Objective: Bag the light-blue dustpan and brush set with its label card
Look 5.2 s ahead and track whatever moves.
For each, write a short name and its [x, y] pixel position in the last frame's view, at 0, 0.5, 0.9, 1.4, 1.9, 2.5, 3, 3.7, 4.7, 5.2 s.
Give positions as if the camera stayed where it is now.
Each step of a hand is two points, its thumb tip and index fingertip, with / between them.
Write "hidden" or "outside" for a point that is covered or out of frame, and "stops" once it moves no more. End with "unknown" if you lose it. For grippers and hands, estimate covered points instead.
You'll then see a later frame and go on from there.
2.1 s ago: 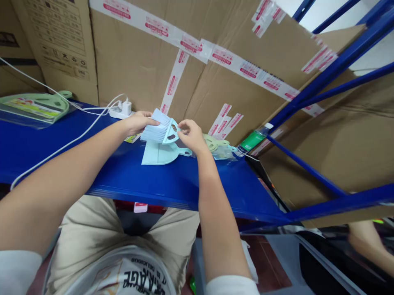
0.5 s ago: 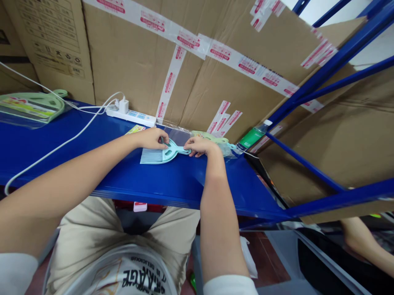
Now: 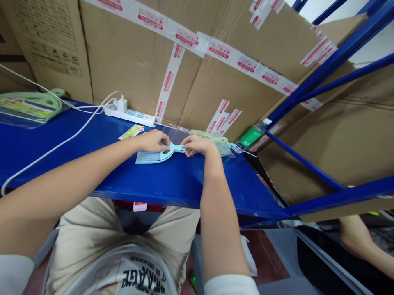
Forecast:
light-blue hand brush: [164, 152] [162, 153] [156, 153] [149, 154] [152, 148] [154, 146] [158, 147] stops
yellow label card: [132, 132] [132, 132] [132, 132] [132, 132] [132, 132] [132, 132] hidden hidden [123, 142] [144, 138]
left hand: [168, 150]/[167, 150] [167, 150]/[166, 151] [167, 150]/[166, 151] [167, 151]/[166, 152] [156, 126]/[154, 129] [142, 134]/[137, 129] [145, 132]/[139, 125] [142, 134]/[141, 128] [141, 138]/[146, 129] [160, 135]/[165, 118]
right hand: [179, 152]/[179, 148] [180, 149]/[179, 145] [178, 149]/[179, 144] [174, 150]/[176, 149] [175, 151]/[175, 149] [173, 151]/[175, 149] [175, 150]/[180, 152] [178, 140]/[185, 148] [179, 141]/[182, 147] [160, 128]/[162, 133]

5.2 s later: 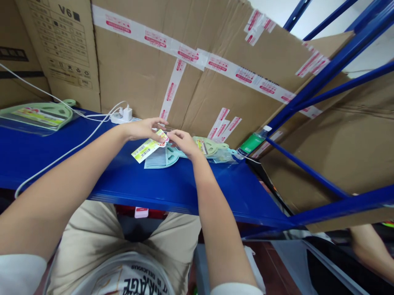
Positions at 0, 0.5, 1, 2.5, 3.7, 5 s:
yellow label card: [150, 146] [169, 135] [168, 134] [167, 145] [161, 152] [160, 154]
left hand: [164, 142]/[168, 125] [168, 143]/[170, 124] [164, 141]/[170, 122] [167, 141]/[165, 131] [159, 151]/[162, 138] [151, 140]/[147, 139]
right hand: [164, 135]/[165, 140] [164, 131]/[168, 137] [167, 129]/[169, 135] [177, 130]/[179, 135] [176, 137]/[177, 137] [172, 150]/[172, 152]

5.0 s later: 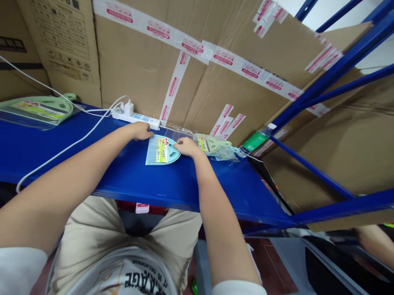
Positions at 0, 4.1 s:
light-blue hand brush: [165, 150] [165, 126]
light-blue dustpan: [163, 152] [162, 128]
yellow label card: [162, 150] [158, 125]
left hand: [152, 135]/[148, 135] [155, 118]/[158, 119]
right hand: [173, 146]/[173, 148] [195, 125]/[193, 122]

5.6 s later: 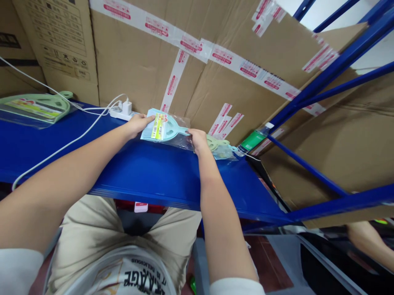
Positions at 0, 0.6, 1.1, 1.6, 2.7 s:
light-blue hand brush: [164, 128] [169, 126] [171, 126] [174, 130] [200, 143]
light-blue dustpan: [162, 129] [166, 127] [168, 127] [172, 131] [198, 144]
yellow label card: [159, 126] [164, 125] [166, 124] [171, 129] [186, 142]
clear plastic bag: [172, 134] [172, 131] [169, 129] [171, 132] [196, 144]
left hand: [156, 118]/[154, 120] [156, 117]/[157, 117] [155, 112]/[152, 117] [156, 121]/[149, 122] [163, 144]/[166, 140]
right hand: [185, 131]/[185, 131] [189, 129]/[189, 128] [191, 129]/[191, 129] [196, 131]/[198, 130] [225, 135]/[223, 130]

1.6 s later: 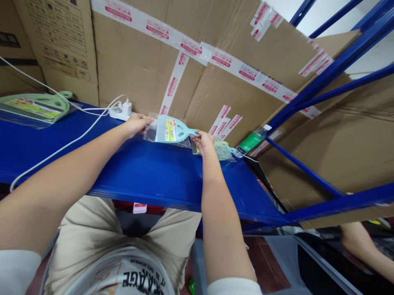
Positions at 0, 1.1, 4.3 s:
light-blue hand brush: [174, 131] [199, 145] [211, 141]
light-blue dustpan: [172, 132] [198, 146] [209, 142]
yellow label card: [171, 130] [186, 143] hidden
clear plastic bag: [171, 133] [196, 146] [208, 146]
left hand: [156, 122]/[149, 123] [163, 145]/[166, 141] unknown
right hand: [196, 132]/[198, 131] [224, 136]/[222, 131] [183, 139]/[181, 136]

